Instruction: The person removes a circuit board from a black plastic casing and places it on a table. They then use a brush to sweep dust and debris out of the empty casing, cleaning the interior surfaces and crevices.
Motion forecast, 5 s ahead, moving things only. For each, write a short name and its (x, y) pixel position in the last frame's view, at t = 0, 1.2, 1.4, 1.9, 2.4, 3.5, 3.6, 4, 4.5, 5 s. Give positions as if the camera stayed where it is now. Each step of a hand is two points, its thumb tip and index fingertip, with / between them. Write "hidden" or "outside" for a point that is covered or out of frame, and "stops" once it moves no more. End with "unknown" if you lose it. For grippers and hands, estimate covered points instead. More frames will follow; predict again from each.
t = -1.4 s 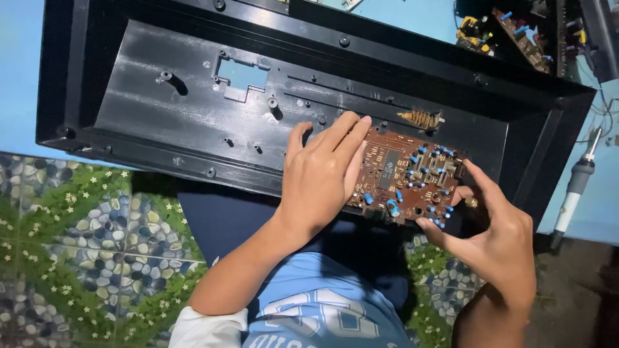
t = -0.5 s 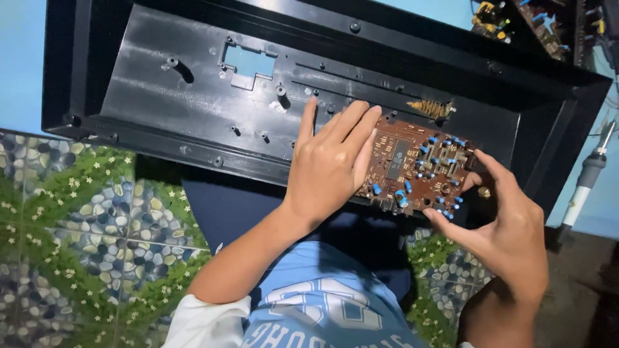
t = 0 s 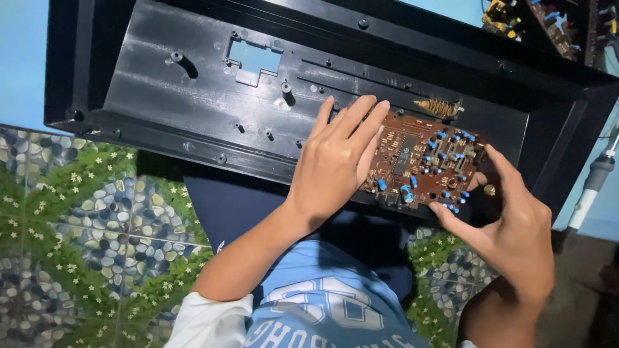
brown circuit board with blue capacitors: (419, 161) (422, 163) (422, 161) (409, 148) (352, 127) (118, 119) (99, 126) (26, 148) outside outside
black plastic casing: (319, 97) (319, 97) (319, 97) (330, 96) (334, 101) (354, 142) (351, 140) (315, 128) (303, 86) (292, 43)
left hand: (375, 136)/(381, 104) (376, 138)/(388, 101) (377, 139)/(388, 102) (363, 131)/(378, 87) (282, 105)/(294, 63) outside outside outside outside outside
right hand: (442, 208)/(490, 145) (462, 237)/(526, 158) (495, 247)/(529, 213) (499, 245)/(517, 221) (530, 243)/(556, 229) (353, 223)/(359, 208) (311, 212)/(310, 201) (277, 179)/(265, 165) (308, 132)/(301, 121) (293, 99)/(289, 83)

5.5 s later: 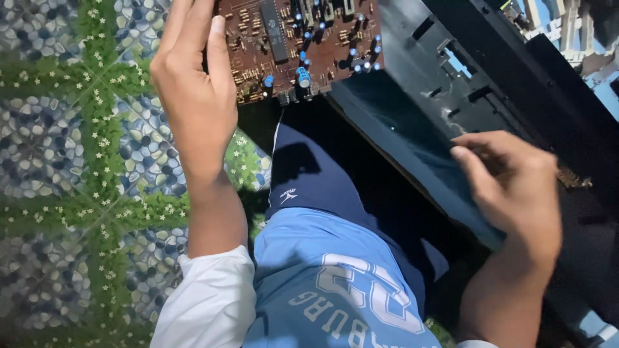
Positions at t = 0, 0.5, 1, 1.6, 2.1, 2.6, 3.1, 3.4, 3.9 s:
brown circuit board with blue capacitors: (298, 41) (374, 45) (498, 111) (516, 191) (474, 185) (439, 141) (437, 132) (430, 134) (432, 135)
black plastic casing: (517, 121) (503, 136) (485, 142) stops
left hand: (217, 24)/outside (301, 21)/outside (435, 88)/(442, 61) (498, 175)/(484, 185) (446, 156)/(454, 170) (412, 137)/(390, 166) (388, 109)/(364, 143) (373, 77)/(357, 96) (401, 72)/(374, 92)
right hand: (462, 154)/(460, 143) (436, 161)/(440, 148) (530, 161)/(548, 145) (584, 173)/(583, 154) (533, 200)/(544, 172) (485, 178)/(502, 153) (475, 162)/(488, 139) (476, 160)/(490, 136) (483, 163)/(489, 138)

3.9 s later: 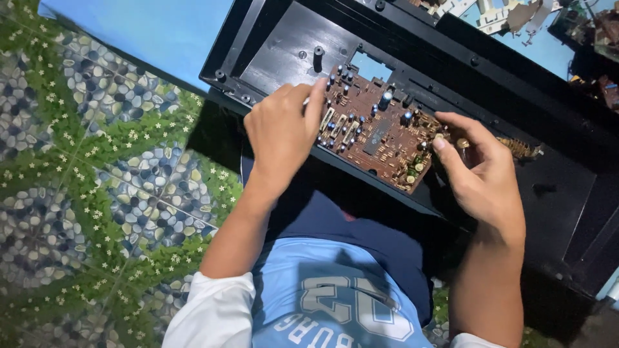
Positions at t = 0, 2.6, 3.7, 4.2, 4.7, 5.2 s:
brown circuit board with blue capacitors: (375, 131) (414, 48) (417, 38) (418, 36) (418, 39) (412, 42)
left hand: (320, 80)/(304, 104) outside outside outside outside/(346, 4) outside/(348, 20)
right hand: (437, 146)/(438, 118) (483, 56)/(492, 26) (485, 57)/(500, 42) (487, 51)/(499, 36) (483, 48)/(494, 34) (472, 60)/(480, 47)

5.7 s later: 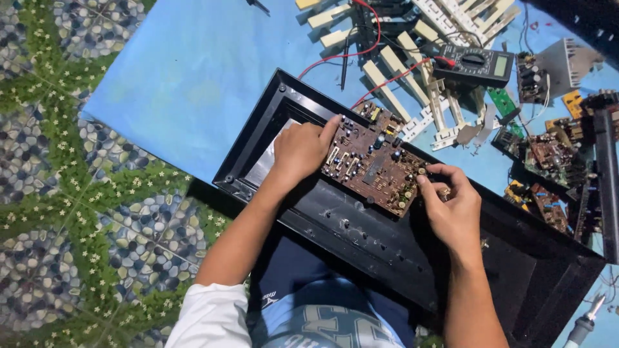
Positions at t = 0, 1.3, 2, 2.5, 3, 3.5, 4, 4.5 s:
brown circuit board with blue capacitors: (373, 166) (410, 157) (586, 267) outside outside outside stops
black plastic casing: (397, 222) (397, 222) (399, 220) (412, 224) (398, 227) stops
long black tubular plastic cover: (607, 184) (607, 184) (607, 184) (607, 184) (607, 184) (607, 184) outside outside
left hand: (337, 121)/(326, 149) (348, 99)/(317, 129) (287, 112)/(283, 137) (261, 151)/(256, 134) (257, 155)/(246, 141) (251, 157)/(240, 145) (255, 154)/(244, 143) (256, 153)/(245, 141)
right hand: (421, 180)/(428, 171) (473, 180)/(485, 156) unknown

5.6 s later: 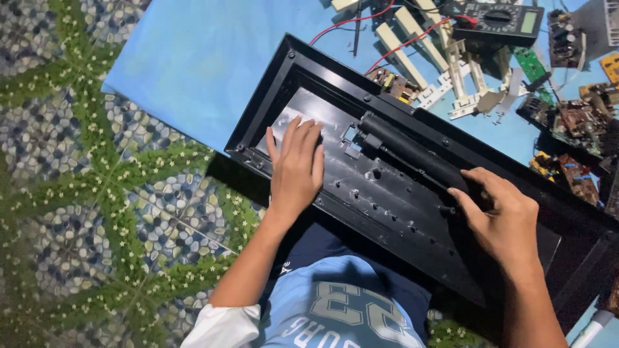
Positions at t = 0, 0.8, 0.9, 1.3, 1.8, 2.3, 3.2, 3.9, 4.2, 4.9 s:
long black tubular plastic cover: (416, 155) (403, 168) (402, 167) (404, 169) (403, 172) (400, 175) (400, 180) (399, 184) (400, 181) (401, 186)
left hand: (321, 146)/(316, 123) (356, 181)/(369, 150) (373, 187)/(382, 154) (402, 202)/(397, 156) (401, 205)/(400, 158) (393, 210)/(398, 159) (390, 209)/(399, 158) (389, 210)/(397, 161) stops
right hand: (457, 193)/(471, 172) (435, 195)/(444, 174) (435, 196)/(445, 175) (432, 199)/(442, 178) (432, 198)/(443, 177) (431, 201)/(440, 181) (431, 202)/(438, 182) (428, 203)/(436, 184) (431, 200)/(441, 182) (535, 169)/(537, 153)

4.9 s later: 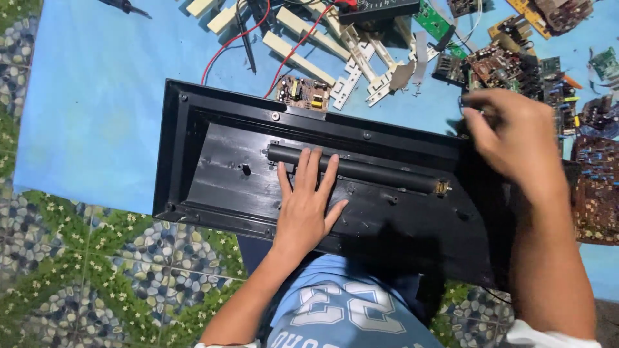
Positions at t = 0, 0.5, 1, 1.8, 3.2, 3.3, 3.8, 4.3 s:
long black tubular plastic cover: (353, 170) (354, 168) (352, 168) (353, 159) (604, 109) stops
left hand: (345, 201)/(333, 156) (344, 199)/(334, 154) (344, 198)/(331, 154) (354, 215)/(355, 177) (345, 210)/(349, 201) (345, 212)/(351, 202) (341, 211)/(345, 204) (327, 235)/(323, 224)
right hand: (473, 114)/(471, 95) (428, 92)/(429, 82) (428, 90)/(430, 81) (416, 180)/(422, 159) (613, 189)/outside (614, 192)/outside (584, 197)/(608, 183) (445, 168)/(461, 135)

